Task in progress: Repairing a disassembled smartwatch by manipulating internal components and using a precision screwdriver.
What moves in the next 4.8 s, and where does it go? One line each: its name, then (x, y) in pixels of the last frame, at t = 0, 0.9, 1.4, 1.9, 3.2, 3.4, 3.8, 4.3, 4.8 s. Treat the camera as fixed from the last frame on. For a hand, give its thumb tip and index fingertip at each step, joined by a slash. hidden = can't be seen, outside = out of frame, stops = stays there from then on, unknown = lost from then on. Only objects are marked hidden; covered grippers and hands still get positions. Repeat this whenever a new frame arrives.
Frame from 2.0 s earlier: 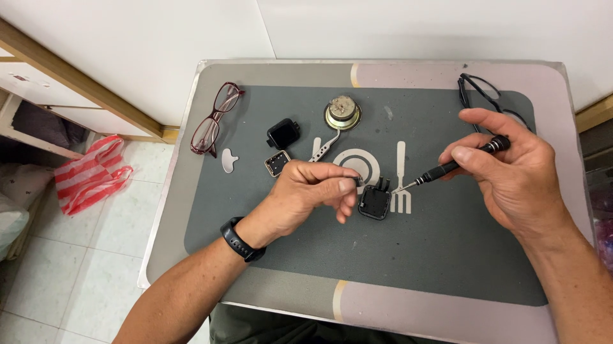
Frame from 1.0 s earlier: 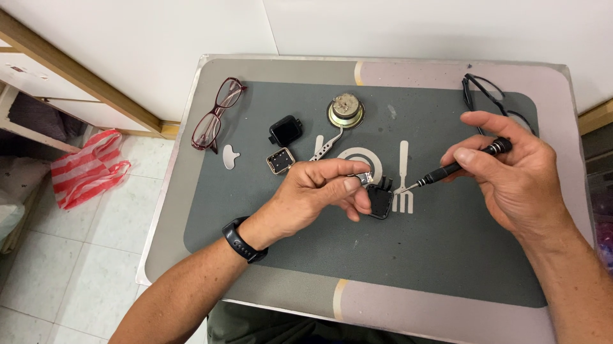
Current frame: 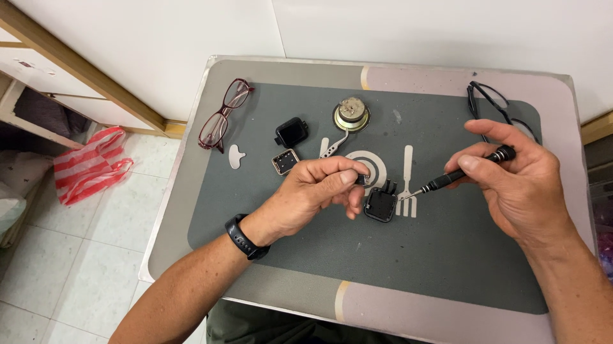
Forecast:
black precision screwdriver: (457, 175) (458, 174) (457, 176) (457, 177) (457, 165) (461, 167) (461, 161) (476, 160) (467, 186)
small metal watch component: (361, 179) (355, 181) (307, 110) hidden hidden hidden hidden hidden hidden
left hand: (351, 177)/(369, 175) (348, 183)/(363, 172) (311, 120)/(308, 109) (319, 107)/(322, 118) unknown
right hand: (465, 160)/(467, 128) (466, 159)/(466, 127) (466, 161)/(464, 129) (464, 162)/(463, 129) (466, 150)/(468, 120) (470, 151)/(472, 121) (467, 147)/(469, 117) (485, 142)/(492, 109) (468, 167)/(486, 138)

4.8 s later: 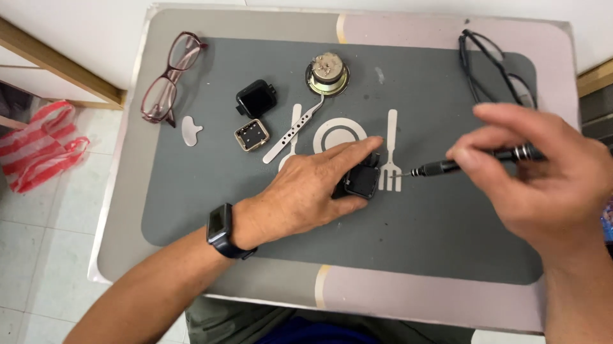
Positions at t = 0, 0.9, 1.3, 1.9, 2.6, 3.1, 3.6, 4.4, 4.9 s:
black precision screwdriver: (460, 163) (432, 171) (429, 172) (413, 167) (391, 161) stops
left hand: (358, 208)/(379, 139) (345, 201)/(370, 138) (347, 201)/(371, 137) (348, 204)/(372, 139) (351, 200)/(373, 141) stops
right hand: (461, 142)/(484, 106) (434, 160)/(450, 132) (431, 158)/(446, 133) (378, 153)/(365, 138) (387, 159)/(356, 135) (381, 153)/(366, 128) (391, 155)/(360, 132) (381, 151)/(364, 126) (387, 151)/(361, 126)

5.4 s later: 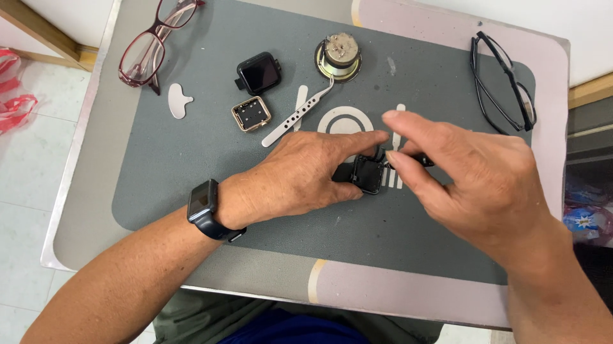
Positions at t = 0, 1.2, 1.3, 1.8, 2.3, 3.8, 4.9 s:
right hand: (400, 145)/(394, 119) (403, 145)/(397, 118) (402, 139)/(402, 114) (418, 142)/(407, 103) (415, 144)/(409, 107) (419, 145)/(403, 110) (404, 135)/(406, 113)

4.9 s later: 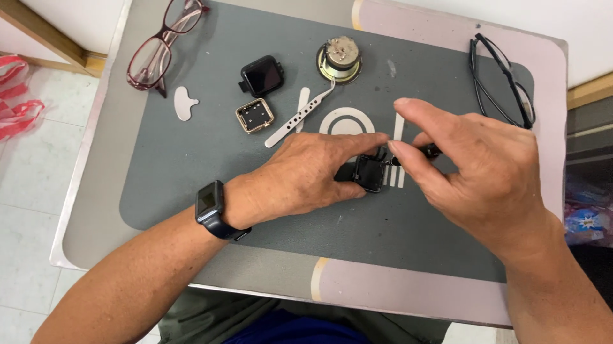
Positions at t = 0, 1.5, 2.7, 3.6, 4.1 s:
black precision screwdriver: (426, 152) (429, 156) (427, 162) (434, 163) (434, 163)
left hand: (359, 194)/(385, 136) (357, 194)/(385, 137) (362, 183)/(377, 147) (366, 183)/(378, 158) (365, 183)/(388, 148)
right hand: (402, 131)/(404, 110) (392, 140)/(408, 105) (411, 159)/(402, 137) (406, 152)/(404, 132) (411, 151)/(400, 136)

